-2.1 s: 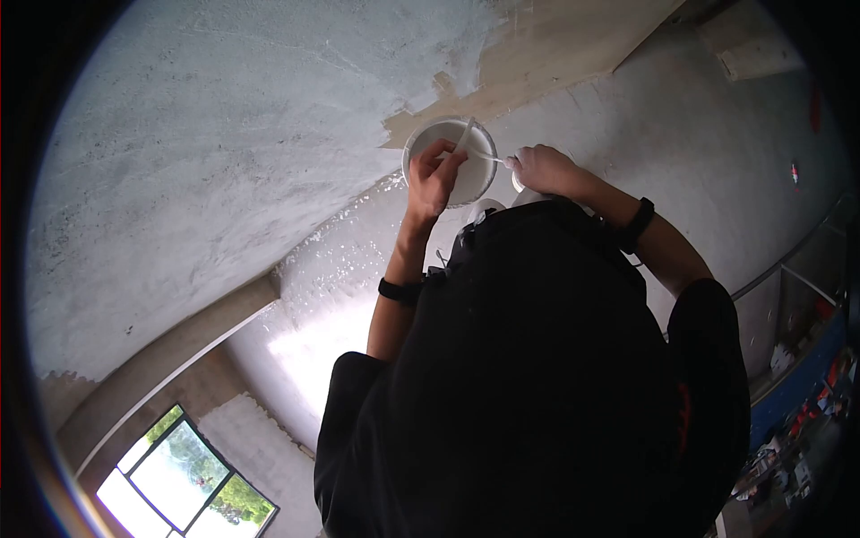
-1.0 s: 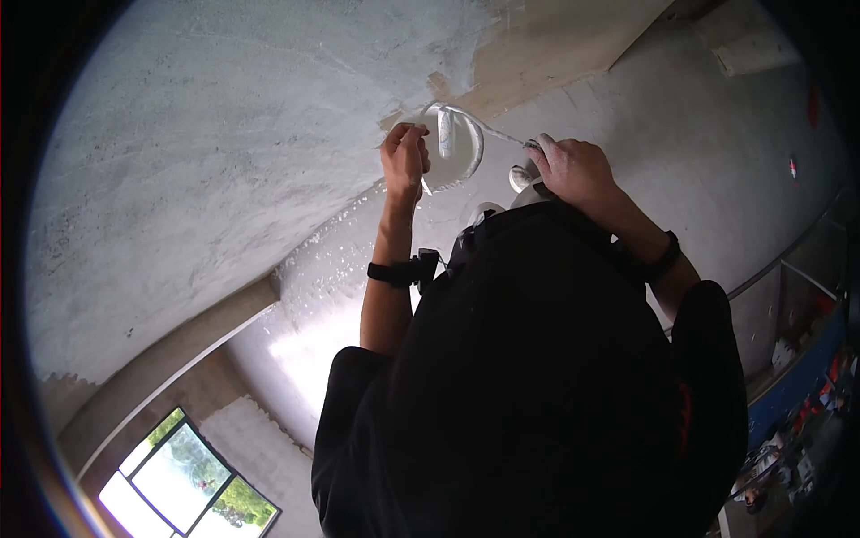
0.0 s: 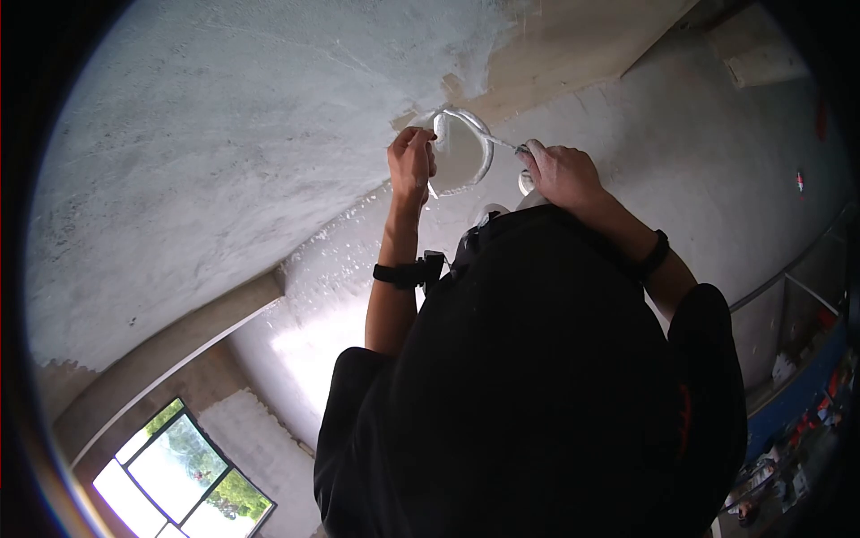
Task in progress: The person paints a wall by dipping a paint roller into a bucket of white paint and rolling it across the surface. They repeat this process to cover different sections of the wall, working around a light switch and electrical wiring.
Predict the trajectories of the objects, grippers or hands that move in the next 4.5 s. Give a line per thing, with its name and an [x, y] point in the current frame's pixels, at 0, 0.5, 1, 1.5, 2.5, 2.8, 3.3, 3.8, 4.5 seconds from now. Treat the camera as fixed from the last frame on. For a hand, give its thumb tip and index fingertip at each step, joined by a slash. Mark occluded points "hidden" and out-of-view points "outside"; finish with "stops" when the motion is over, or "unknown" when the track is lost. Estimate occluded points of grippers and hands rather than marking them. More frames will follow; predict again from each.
white paint bucket: [450, 152] [453, 148] [452, 146] [452, 145] [451, 150] [448, 156] [438, 163] [430, 169] [450, 157]
small paint roller: [484, 134] [481, 137] [485, 132] [484, 131] [479, 146] [482, 141] [502, 146] [520, 132] [552, 90]
right hand: [523, 155]/[540, 158] [521, 156]/[537, 161] [523, 155]/[537, 159] [522, 157]/[535, 160] [523, 163]/[542, 170] [524, 163]/[543, 169] [543, 179]/[556, 186] [566, 170]/[577, 175] [589, 140]/[591, 150]

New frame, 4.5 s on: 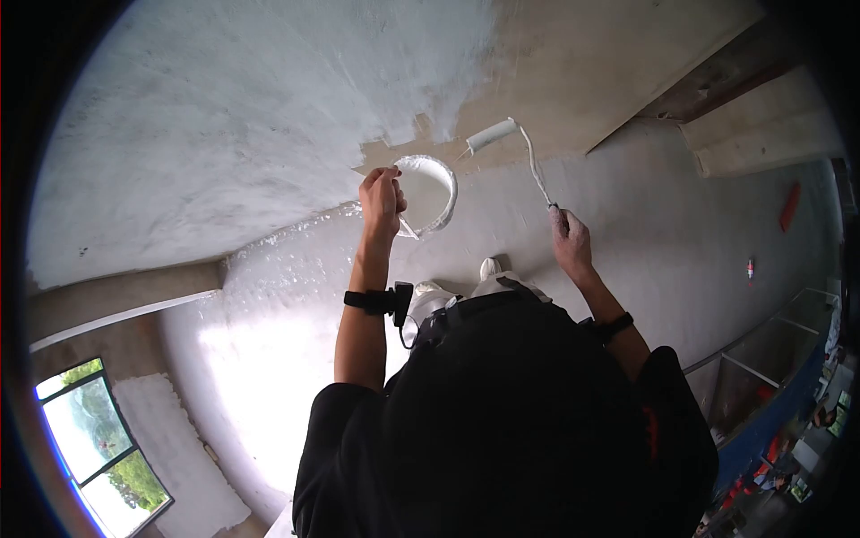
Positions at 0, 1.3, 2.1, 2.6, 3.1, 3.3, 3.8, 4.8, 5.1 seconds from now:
white paint bucket: [418, 195] [383, 206] [382, 201] stops
small paint roller: [531, 155] [527, 41] outside [531, 82] [531, 57] [532, 39] outside [509, 74] [504, 39]
left hand: [394, 167]/[396, 174] [360, 192]/[362, 198] [362, 186]/[365, 193] [358, 188]/[361, 195] [357, 189]/[360, 194] [358, 192]/[361, 198] [357, 186]/[362, 193] stops
right hand: [553, 209]/[553, 218] [535, 79]/[537, 98] [546, 31]/[544, 58] [536, 115]/[534, 139] [534, 93]/[534, 115] [538, 80]/[538, 105] [543, 23]/[542, 52] [514, 105]/[516, 129] [513, 78]/[515, 101]

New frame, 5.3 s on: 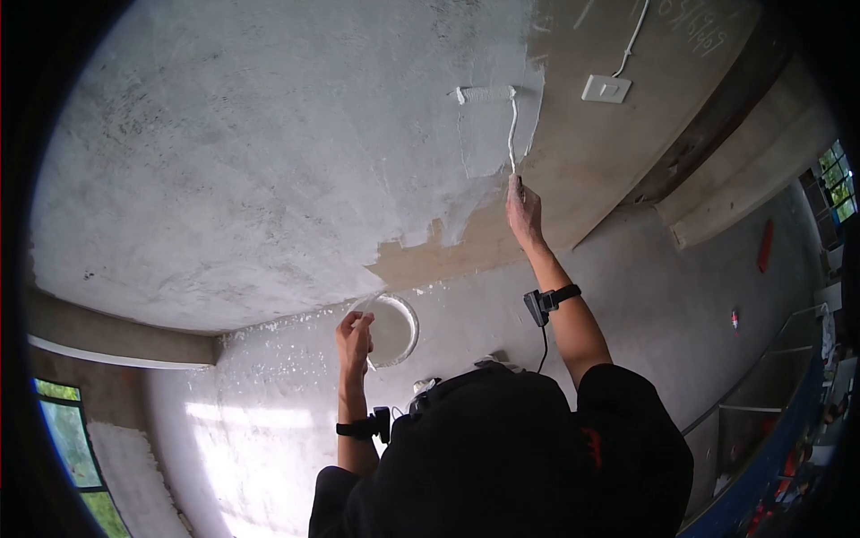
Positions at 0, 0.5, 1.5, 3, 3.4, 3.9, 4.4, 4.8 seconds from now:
small paint roller: [512, 128] [515, 107] [519, 204] [527, 155] [541, 104] [572, 8] [546, 106] [560, 26]
right hand: [514, 178]/[513, 203] [516, 158]/[514, 187] [520, 233]/[518, 253] [534, 195]/[536, 222] [545, 152]/[542, 184] [578, 60]/[579, 99] [552, 151]/[554, 180] [565, 78]/[566, 114]

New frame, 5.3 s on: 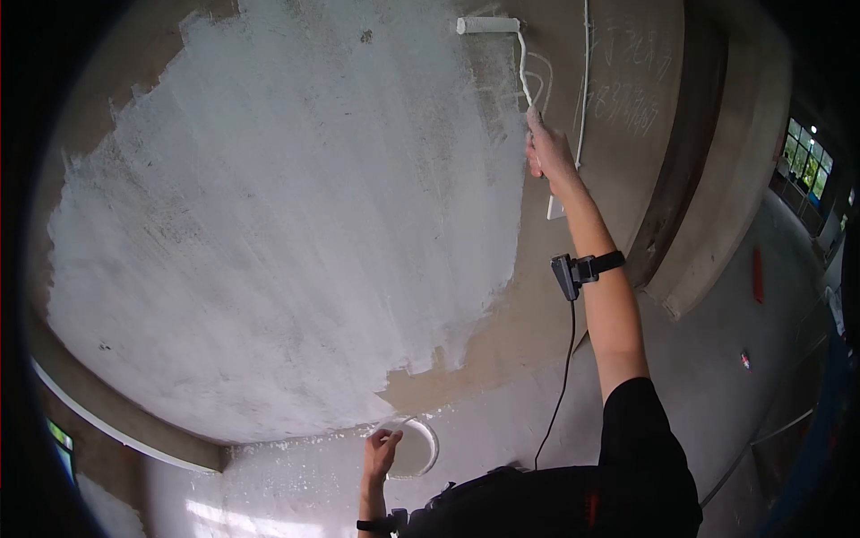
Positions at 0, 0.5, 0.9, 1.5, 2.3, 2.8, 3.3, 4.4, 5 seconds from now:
white paint bucket: [407, 448] [401, 452] [404, 449] [392, 450] [377, 447] [397, 439] [403, 434] [397, 447] [397, 449]
small paint roller: [521, 67] [527, 97] [525, 208] [523, 95] outside [521, 119] [508, 260] [517, 172] outside
left hand: [399, 433]/[396, 440] [392, 437]/[389, 442] [394, 436]/[391, 440] [382, 437]/[384, 439] [363, 439]/[366, 438] [382, 428]/[385, 426] [392, 426]/[396, 421] [389, 441]/[391, 436] [387, 443]/[390, 437]
right hand: [531, 108]/[534, 145] [536, 143]/[540, 179] [534, 252]/[539, 278] [536, 143]/[540, 179] outside/[525, 22] [530, 173]/[529, 197] [515, 298]/[519, 320] [524, 216]/[526, 237] [507, 40]/[519, 68]

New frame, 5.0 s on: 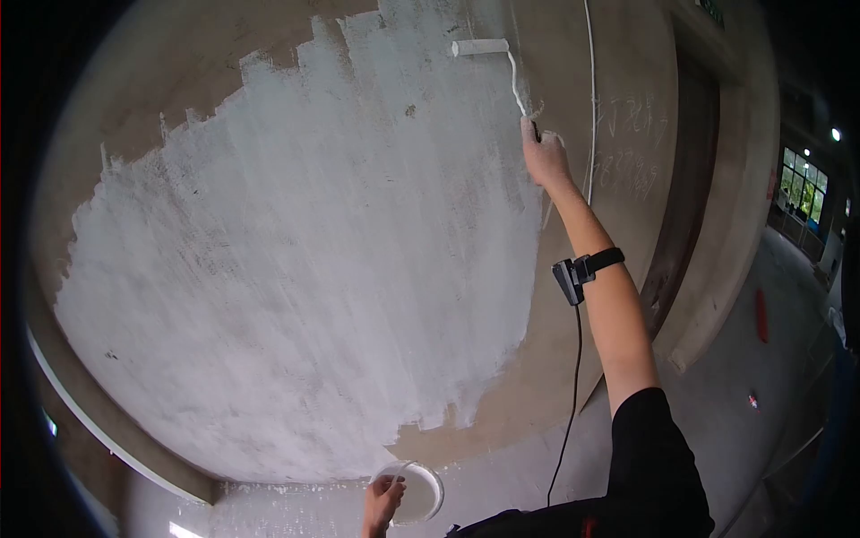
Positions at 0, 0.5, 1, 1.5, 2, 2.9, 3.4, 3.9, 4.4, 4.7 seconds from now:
small paint roller: [513, 81] [502, 29] [524, 151] [526, 282] [517, 372] [514, 309] [517, 204] [501, 236] [493, 353] [488, 381]
right hand: [525, 120]/[533, 144] [513, 66]/[524, 88] [534, 198]/[537, 222] [534, 322]/[536, 339] [527, 396]/[533, 411] [521, 346]/[521, 371] [519, 225]/[522, 256] [504, 282]/[506, 306] [497, 386]/[500, 403] [495, 405]/[499, 422]

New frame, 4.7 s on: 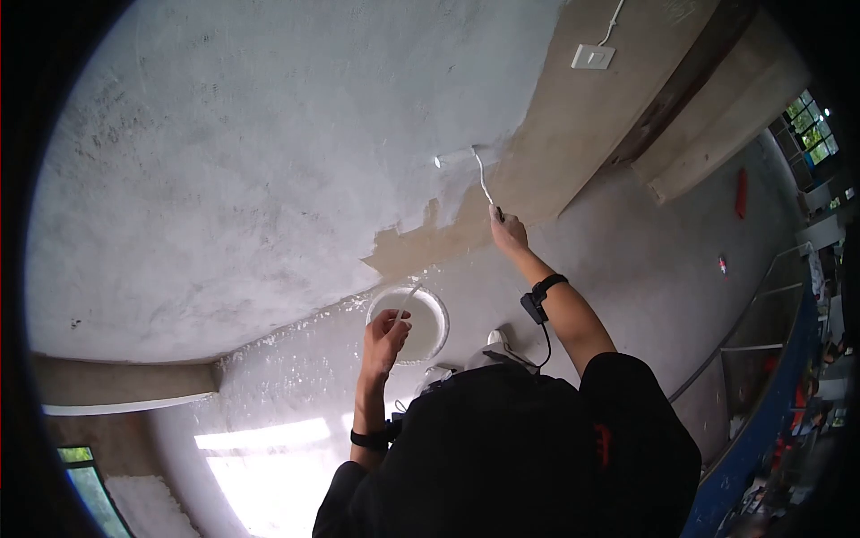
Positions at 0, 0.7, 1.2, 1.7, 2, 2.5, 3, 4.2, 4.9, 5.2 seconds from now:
white paint bucket: [408, 323] [403, 323] [392, 326] [399, 321] [421, 300] [456, 261] [450, 261] [444, 293] [433, 305] [438, 296]
small paint roller: [481, 175] [477, 7] [489, 72] [476, 181] [522, 169] [536, 105] [535, 132] [615, 67] outside outside
left hand: [406, 324]/[408, 318] [404, 325]/[407, 319] [402, 325]/[403, 319] [405, 319]/[404, 314] [417, 300]/[416, 296] [448, 262]/[447, 260] [445, 264]/[444, 261] [439, 293]/[437, 285] [430, 302]/[429, 292] [435, 291]/[433, 283]
right hand: [492, 206]/[496, 225] [486, 41]/[492, 76] [501, 112]/[508, 142] [491, 206]/[498, 226] [530, 202]/[530, 222] [549, 146]/[548, 166] [545, 169]/[544, 188] [614, 116]/[606, 145] [703, 25]/[689, 58] [696, 26]/[681, 53]

